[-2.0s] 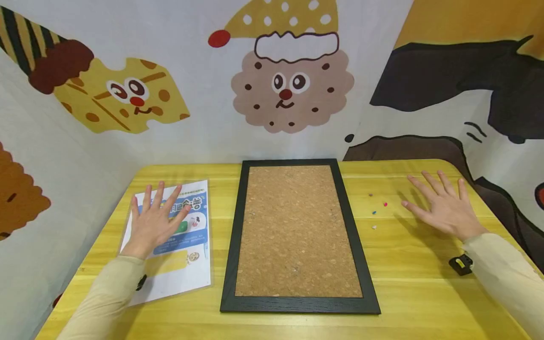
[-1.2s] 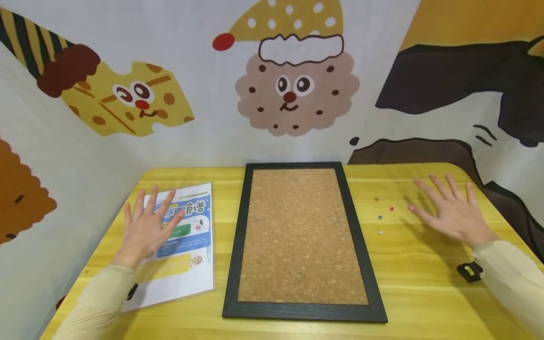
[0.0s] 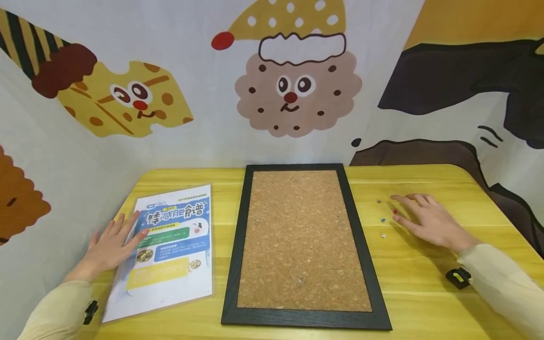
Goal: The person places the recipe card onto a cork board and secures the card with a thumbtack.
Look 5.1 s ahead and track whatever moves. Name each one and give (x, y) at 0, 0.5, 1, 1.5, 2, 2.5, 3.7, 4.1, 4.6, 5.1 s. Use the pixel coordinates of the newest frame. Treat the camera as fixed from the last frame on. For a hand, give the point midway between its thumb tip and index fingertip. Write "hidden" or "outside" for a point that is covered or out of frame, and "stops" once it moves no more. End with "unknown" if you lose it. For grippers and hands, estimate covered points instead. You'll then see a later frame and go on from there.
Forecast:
laminated recipe card: (167, 248) (167, 248) (176, 234) (179, 232) (177, 233) (179, 235) (175, 219) (176, 213) (213, 214) (253, 219)
pink thumbtack: (395, 212) (395, 212) (398, 212) (395, 208) (397, 210) (396, 211) (389, 206) (379, 206) (369, 203) (352, 201)
left hand: (141, 222) (137, 232) (151, 219) (153, 220) (148, 222) (146, 225) (133, 187) (132, 178) (170, 180) (212, 187)
right hand: (396, 208) (393, 211) (390, 212) (392, 213) (395, 214) (396, 217) (387, 211) (377, 210) (368, 208) (353, 207)

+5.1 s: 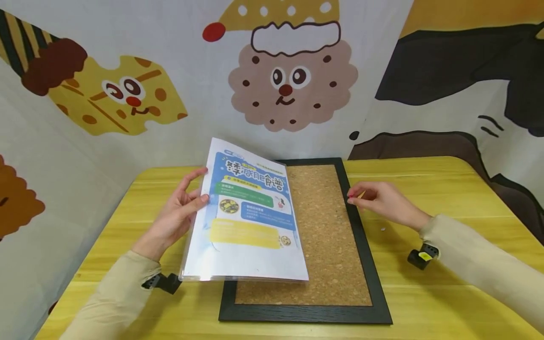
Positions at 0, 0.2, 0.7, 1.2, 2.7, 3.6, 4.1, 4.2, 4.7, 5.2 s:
laminated recipe card: (247, 213) (261, 217) (281, 224) (294, 223) stops
pink thumbtack: (350, 195) (345, 193) (333, 190) (328, 188) (327, 167) stops
left hand: (207, 183) (220, 186) (242, 198) (255, 209) (253, 202) unknown
right hand: (351, 201) (345, 198) (333, 197) (329, 194) (328, 170) stops

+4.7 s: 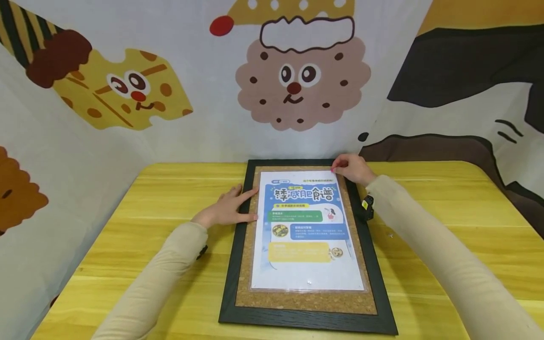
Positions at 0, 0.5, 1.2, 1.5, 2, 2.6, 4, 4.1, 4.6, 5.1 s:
purple thumbtack: hidden hidden hidden hidden hidden hidden (384, 198) (384, 199) (379, 198) (370, 195)
right hand: (335, 169) (335, 170) (335, 172) (335, 173) (337, 173) (356, 194) (386, 199) (385, 199) (381, 199) (373, 195)

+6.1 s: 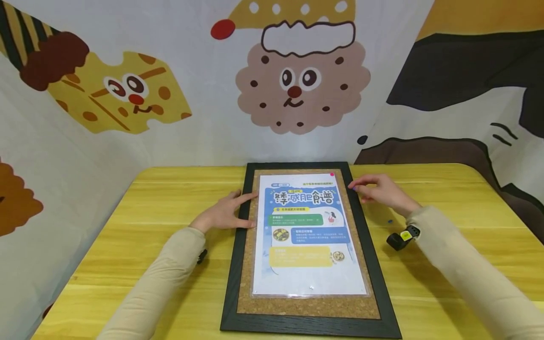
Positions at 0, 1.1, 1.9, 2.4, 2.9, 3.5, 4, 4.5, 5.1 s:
purple thumbtack: (351, 187) (317, 183) (293, 182) (276, 178) (266, 175) stops
right hand: (355, 188) (317, 185) (293, 184) (276, 181) (266, 177) stops

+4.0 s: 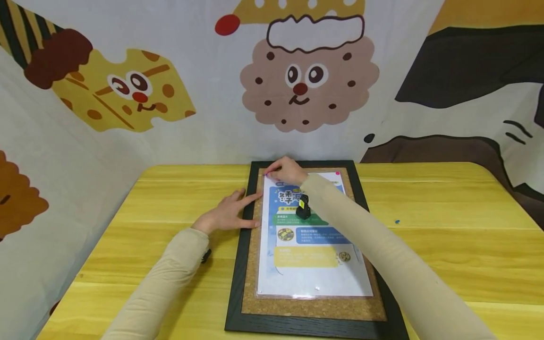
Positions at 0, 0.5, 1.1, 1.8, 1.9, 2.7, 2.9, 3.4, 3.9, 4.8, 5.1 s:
blue thumbtack: (397, 221) (397, 221) (397, 221) (397, 221) (397, 221) hidden hidden hidden (398, 220) (386, 215) (377, 216)
right hand: (267, 174) (269, 174) (269, 175) (270, 177) (271, 178) (302, 206) (325, 210) (376, 209) (402, 220) (388, 216) (376, 216)

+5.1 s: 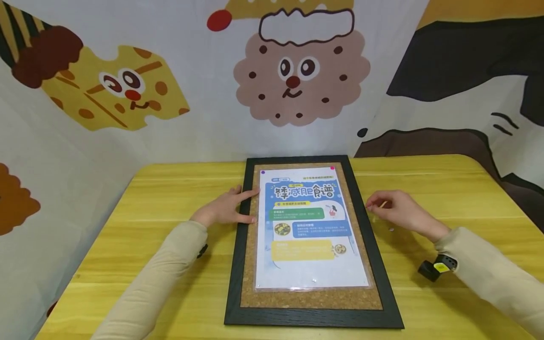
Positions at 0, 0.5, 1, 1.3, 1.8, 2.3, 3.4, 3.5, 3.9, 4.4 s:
blue thumbtack: (371, 209) (348, 214) (323, 231) (309, 241) (289, 261) (271, 268) (260, 281) (259, 282) (258, 282) (259, 277)
right hand: (370, 209) (349, 217) (324, 234) (310, 247) (289, 266) (271, 276) (257, 288) (257, 288) stops

